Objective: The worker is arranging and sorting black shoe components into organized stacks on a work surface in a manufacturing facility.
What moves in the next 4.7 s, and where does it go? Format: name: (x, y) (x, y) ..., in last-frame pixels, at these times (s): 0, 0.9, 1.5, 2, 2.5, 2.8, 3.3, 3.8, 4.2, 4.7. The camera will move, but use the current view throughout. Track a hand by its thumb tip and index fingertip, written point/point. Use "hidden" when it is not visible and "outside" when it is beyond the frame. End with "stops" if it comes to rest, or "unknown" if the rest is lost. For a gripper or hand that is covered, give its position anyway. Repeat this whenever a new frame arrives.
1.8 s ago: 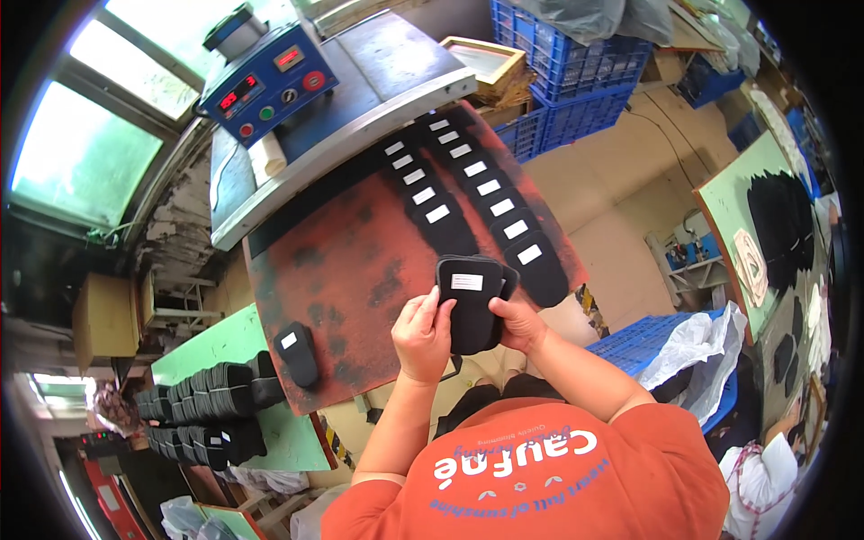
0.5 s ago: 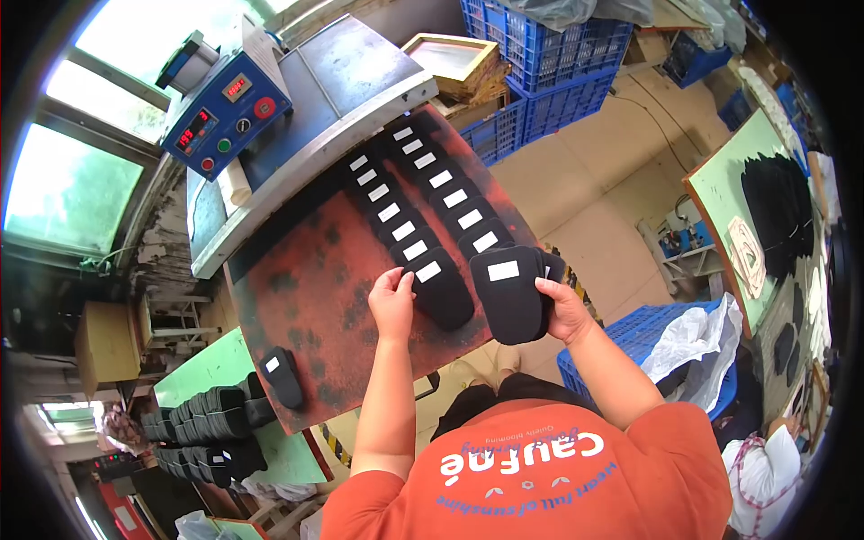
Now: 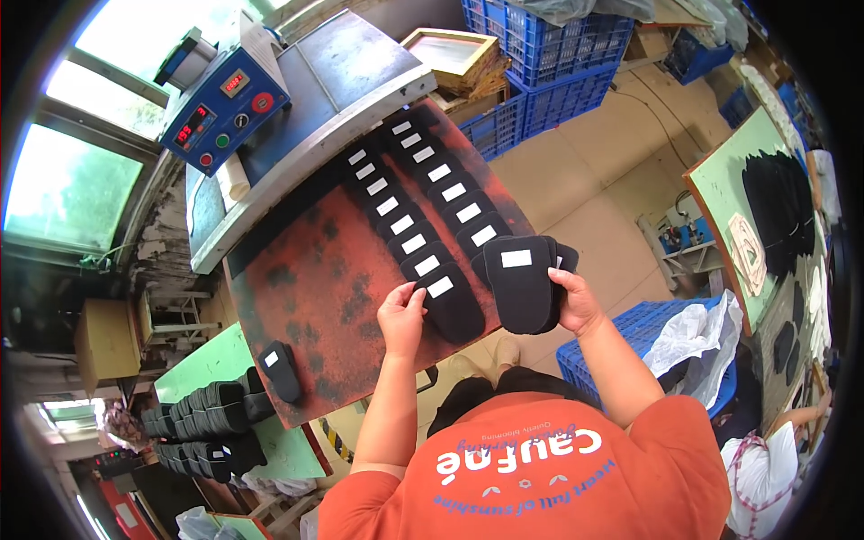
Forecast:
stack of black shoe pieces: (525, 283) (390, 256) (385, 256) (397, 254) (381, 258) (397, 274) (422, 278) (405, 288) (431, 292) (445, 300)
black shoe piece with white label: hidden hidden hidden (352, 238) (356, 234) (348, 233) (332, 219) stops
black shoe piece with white label: hidden hidden hidden hidden hidden hidden (359, 251) (340, 237) stops
black shoe piece with white label: hidden hidden hidden hidden hidden hidden hidden hidden (370, 267) (355, 254)
left hand: (422, 291)/(418, 285) (326, 211)/(323, 215) (348, 233)/(345, 228) (327, 233)/(328, 234) (330, 231)/(328, 235) (323, 233)/(321, 236) (340, 244)/(340, 246) (369, 274)/(369, 274) (350, 269)/(352, 271) (366, 285)/(365, 288)
right hand: (547, 272)/(529, 261) (402, 243)/(400, 234) (396, 238)/(396, 230) (403, 250)/(408, 233) (375, 271)/(397, 236) (402, 281)/(411, 248) (433, 276)/(428, 256) (412, 291)/(413, 269) (441, 287)/(438, 272) (447, 289)/(445, 277)

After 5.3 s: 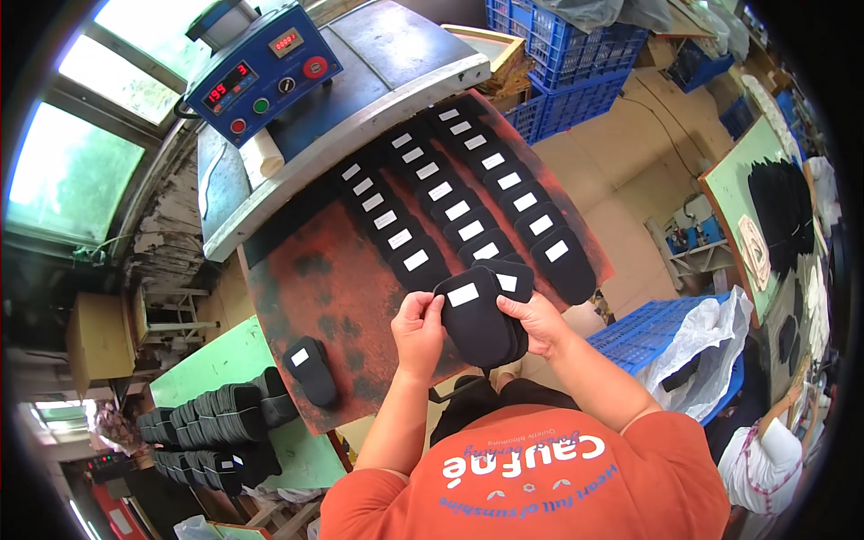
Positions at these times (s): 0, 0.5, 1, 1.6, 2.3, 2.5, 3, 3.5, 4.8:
stack of black shoe pieces: (486, 315) (504, 324) (506, 313) (379, 266) (380, 262) (380, 264) hidden hidden hidden
stack of black shoe pieces: (311, 371) (311, 371) (311, 371) (311, 371) (311, 371) (311, 371) (311, 371) (311, 372) (385, 295)
left hand: (439, 297)/(438, 301) (437, 301)/(428, 297) (446, 318)/(431, 305) (363, 268)/(360, 276) (317, 222)/(313, 229) (313, 222)/(304, 221) (321, 229)/(312, 223) (306, 359)/(289, 353) (311, 241)/(306, 240)
right hand: (499, 300)/(487, 286) (521, 305)/(512, 292) (534, 276)/(498, 280) (376, 270)/(377, 248) (385, 250)/(382, 239) (383, 253)/(379, 243) (349, 316)/(355, 300) (327, 363)/(344, 331) (411, 302)/(397, 281)

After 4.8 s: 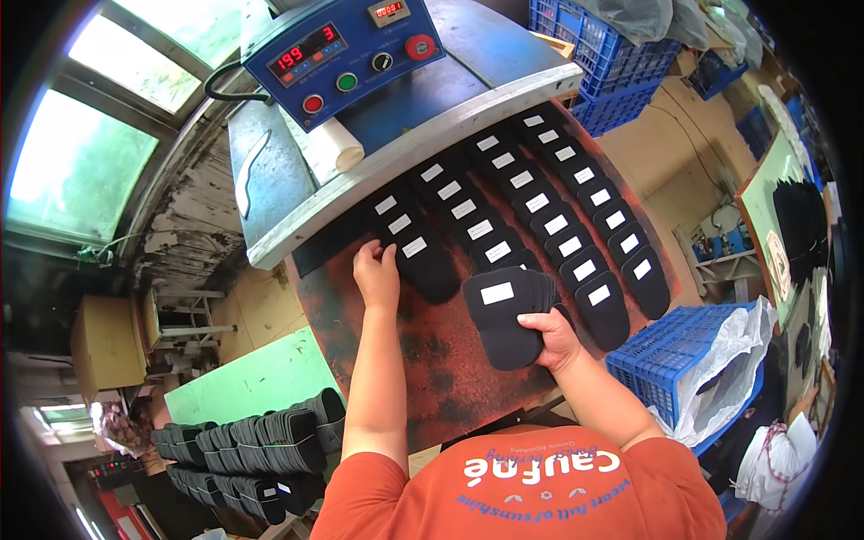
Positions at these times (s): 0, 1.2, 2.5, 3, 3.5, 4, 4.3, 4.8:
stack of black shoe pieces: (510, 316) (530, 341) (558, 346) (569, 370) hidden hidden hidden hidden
bundle of black shoe pieces: hidden hidden (299, 444) (299, 444) (299, 444) (290, 440) (333, 436) (371, 425)
black shoe piece with white label: hidden (465, 294) (439, 274) (439, 274) (439, 274) hidden hidden hidden
black shoe piece with white label: hidden hidden hidden (488, 346) (486, 325) hidden hidden hidden
left hand: (386, 246)/(378, 244) (442, 292)/(426, 284) (444, 320)/(432, 316) (463, 345)/(451, 338) (477, 360)/(462, 353) (313, 443)/(290, 445) (393, 457)/(390, 458) (395, 416)/(390, 415)
right hand: (520, 320)/(500, 296) (537, 316)/(513, 313) (563, 309)/(531, 318) (558, 331)/(536, 336) (547, 366)/(548, 335) (456, 417)/(444, 395) (364, 390)/(365, 360) (380, 389)/(388, 347)

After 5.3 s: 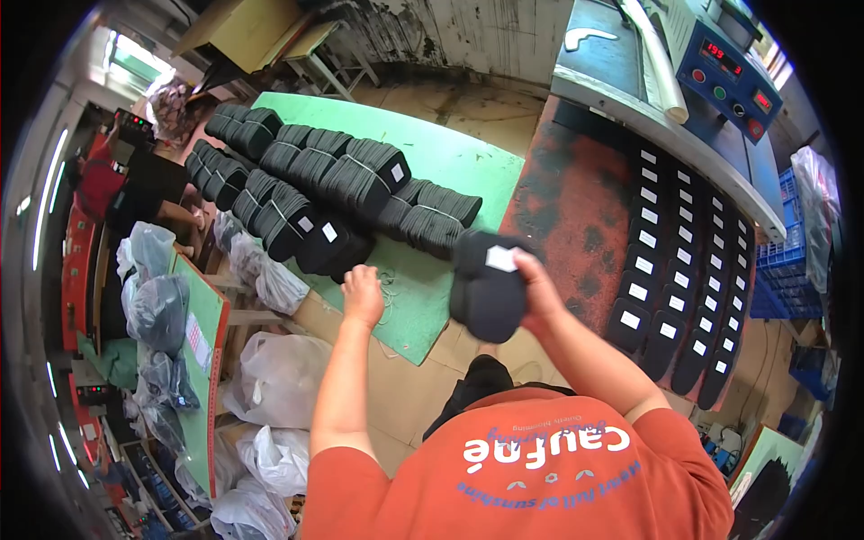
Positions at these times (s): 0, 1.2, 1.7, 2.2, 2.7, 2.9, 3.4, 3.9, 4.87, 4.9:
bundle of black shoe pieces: (490, 285) (613, 242) (638, 232) (646, 225) (653, 228) (645, 230) (654, 255) (652, 286) (620, 328) (618, 330)
black shoe piece with white label: hidden hidden (600, 153) (610, 137) stops
black shoe piece with white label: hidden hidden hidden (599, 171) (611, 155) stops
black shoe piece with white label: hidden hidden hidden hidden (595, 193) (611, 174) stops
black shoe piece with white label: hidden hidden hidden hidden hidden (619, 228) (609, 194) stops
black shoe piece with white label: hidden hidden hidden hidden hidden hidden (609, 241) (606, 217) stops
black shoe piece with white label: hidden hidden hidden hidden hidden hidden hidden (592, 268) (592, 240) (592, 240)
left hand: (379, 285)/(379, 278) (580, 216)/(573, 207) (589, 142)/(577, 132) (584, 154)/(576, 140) (582, 175)/(577, 167) (600, 195)/(599, 187) (593, 216)/(594, 207) (580, 239)/(581, 224) (569, 256)/(567, 246) (576, 270)/(574, 260)
right hand: (511, 254)/(498, 246) (624, 250)/(608, 235) (648, 247)/(642, 236) (654, 239)/(648, 225) (661, 241)/(655, 229) (656, 240)/(647, 227) (663, 259)/(648, 242) (654, 282)/(648, 271) unknown

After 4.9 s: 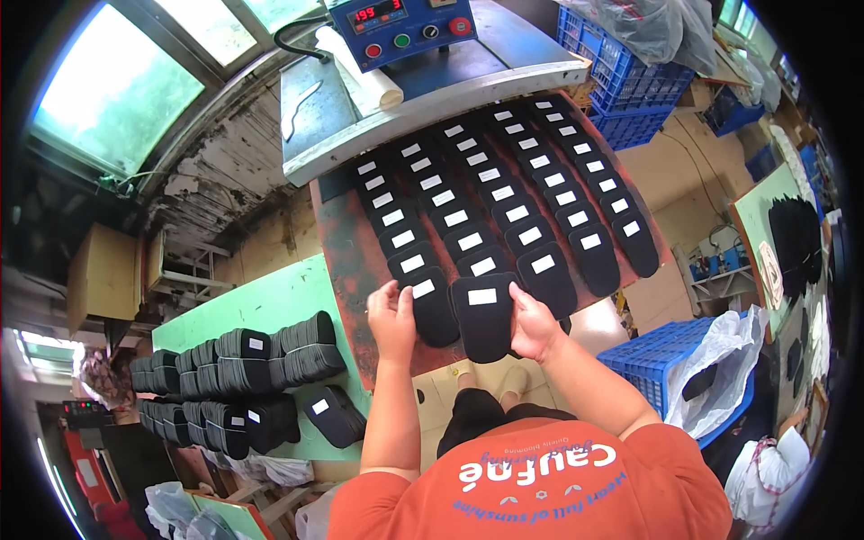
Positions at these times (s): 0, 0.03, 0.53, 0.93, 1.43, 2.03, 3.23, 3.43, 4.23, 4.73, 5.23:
bundle of black shoe pieces: (484, 315) (484, 316) (449, 327) (493, 308) hidden hidden hidden hidden hidden hidden hidden
small stack of black shoe pieces: (333, 416) (333, 416) (333, 416) (333, 416) (333, 416) hidden hidden hidden (325, 419) (390, 310) (405, 274)
black shoe piece with white label: hidden hidden hidden hidden (431, 302) (339, 203) (334, 198) stops
left hand: (409, 294)/(402, 287) (422, 299)/(416, 292) (446, 324)/(423, 309) (414, 321)/(416, 317) (417, 310)/(420, 303) (331, 207)/(325, 211) (367, 198)/(352, 193) (335, 257)/(327, 246) (320, 426)/(312, 423) (373, 317)/(355, 308) (325, 229)/(322, 229)

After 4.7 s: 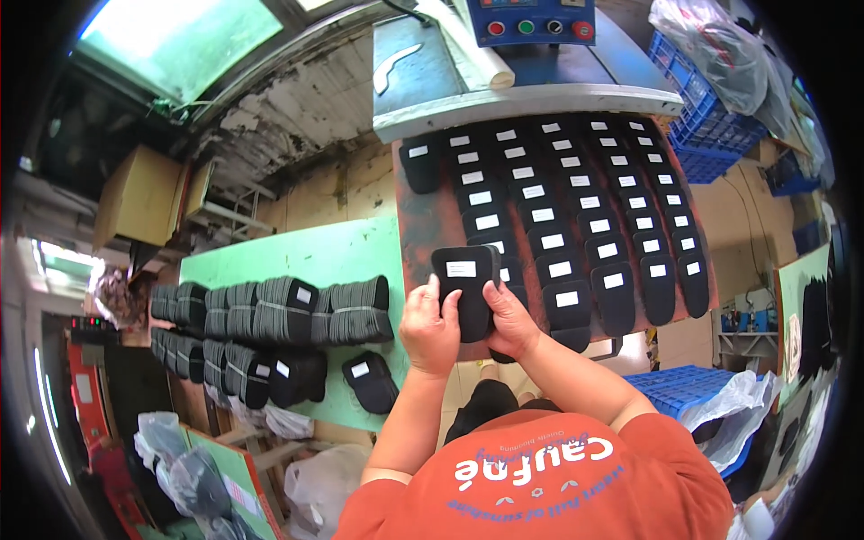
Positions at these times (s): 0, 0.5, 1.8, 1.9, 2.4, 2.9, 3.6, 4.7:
small stack of black shoe pieces: (467, 290) (480, 248) (477, 248) (478, 251) (502, 273) hidden hidden hidden
black shoe piece with white label: hidden (421, 195) (424, 174) stops
black shoe piece with white label: hidden hidden hidden (464, 261) (436, 242) stops
black shoe piece with white label: hidden hidden hidden hidden (469, 284) (439, 269) stops
black shoe piece with white label: hidden hidden hidden hidden hidden (466, 314) (447, 304) (447, 304)
left hand: (449, 293)/(433, 281) (403, 192)/(399, 191) (434, 237)/(429, 226) (436, 247)/(434, 239) (440, 272)/(437, 264) (443, 299)/(441, 285) (373, 378)/(350, 379) (381, 371)/(373, 376)
right hand: (488, 282)/(465, 269) (503, 248)/(495, 233) (507, 241)/(487, 236) (516, 241)/(486, 238) (521, 263)/(495, 258) (501, 314)/(480, 310) (594, 346)/(588, 344) (593, 346)/(588, 347)

